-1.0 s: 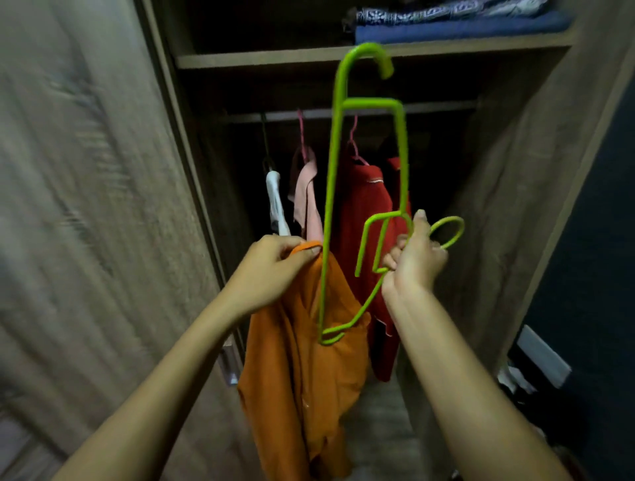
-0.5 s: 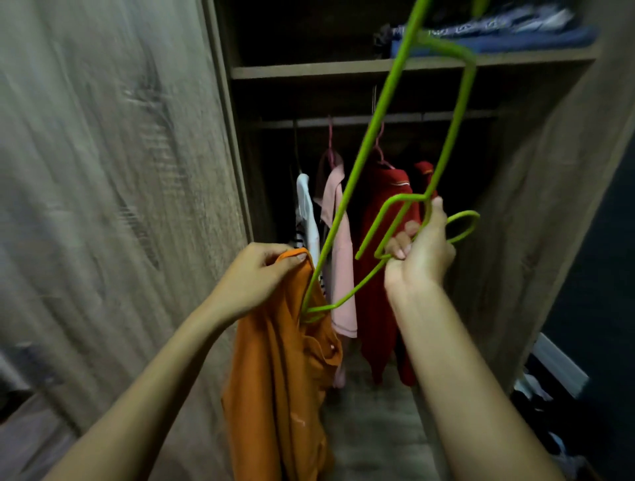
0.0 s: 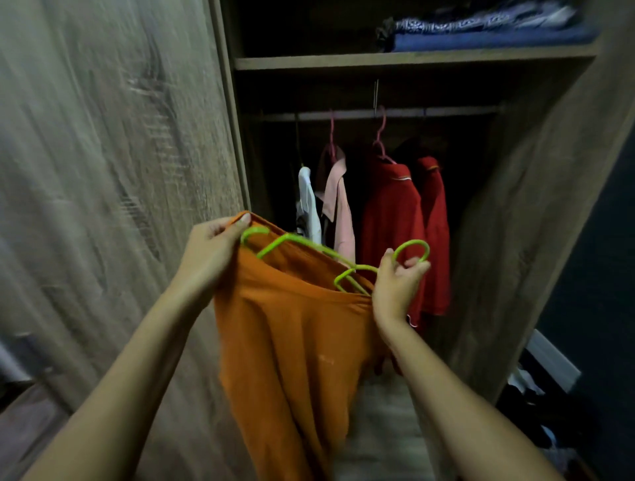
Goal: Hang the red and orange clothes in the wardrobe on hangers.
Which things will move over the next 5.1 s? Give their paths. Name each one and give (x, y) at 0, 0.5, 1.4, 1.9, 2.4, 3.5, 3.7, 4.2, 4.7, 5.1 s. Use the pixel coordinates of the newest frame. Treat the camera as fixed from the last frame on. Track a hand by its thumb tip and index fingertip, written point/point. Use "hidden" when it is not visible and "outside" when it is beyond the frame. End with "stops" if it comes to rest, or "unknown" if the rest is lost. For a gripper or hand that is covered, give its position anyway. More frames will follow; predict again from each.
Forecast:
lime green plastic hanger: (352, 270) (391, 267) (491, 207) (507, 174) (467, 140) (462, 167) stops
orange shirt: (293, 352) (365, 344) (476, 303) (486, 250) (473, 243) (457, 256) (451, 255) stops
wood-grain sliding wardrobe door: (114, 218) (114, 218) (114, 218) (114, 218) (114, 218) (114, 218) (114, 218) (114, 218) (116, 228) (133, 224)
left hand: (254, 214)/(265, 233) (324, 231)/(313, 238) (457, 243)/(460, 261) (445, 196)/(462, 194) (434, 214)/(434, 173) (417, 259)/(406, 227) (409, 276)/(403, 274) (352, 287)/(354, 275) (200, 277)/(189, 214) (210, 277)/(203, 212)
right hand: (390, 251)/(403, 261) (400, 227)/(420, 217) (476, 229)/(465, 241) (497, 203)/(482, 210) (473, 149)/(461, 151) (468, 288)/(463, 283) (464, 308)/(457, 313) (396, 305)/(427, 282) (229, 335)/(249, 303) (225, 330)/(251, 302)

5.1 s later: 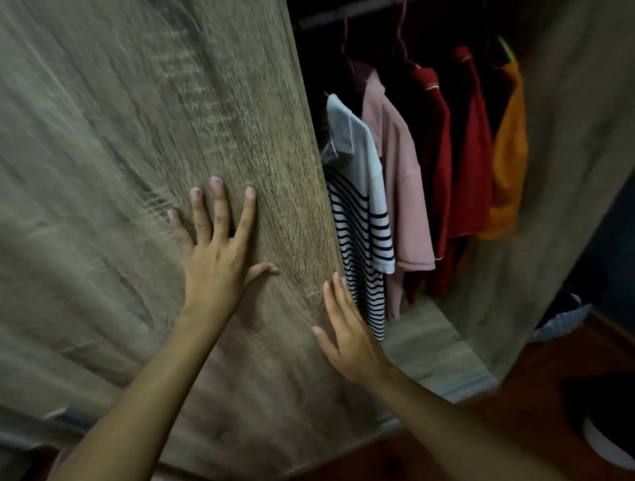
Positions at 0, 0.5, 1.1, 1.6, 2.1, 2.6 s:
wood-grain sliding wardrobe door: (179, 233) (262, 201) (408, 151) (480, 130) (516, 121) (507, 137)
left hand: (274, 269)/(245, 188) (349, 237)/(334, 165) (492, 174)/(488, 116) (576, 140)/(582, 92) (617, 129)/(622, 80) (610, 133)/(610, 83)
right hand: (315, 323)/(329, 280) (338, 309)/(382, 260) (443, 268)/(485, 224) (506, 243)/(553, 198) (535, 230)/(584, 185) (535, 234)/(583, 187)

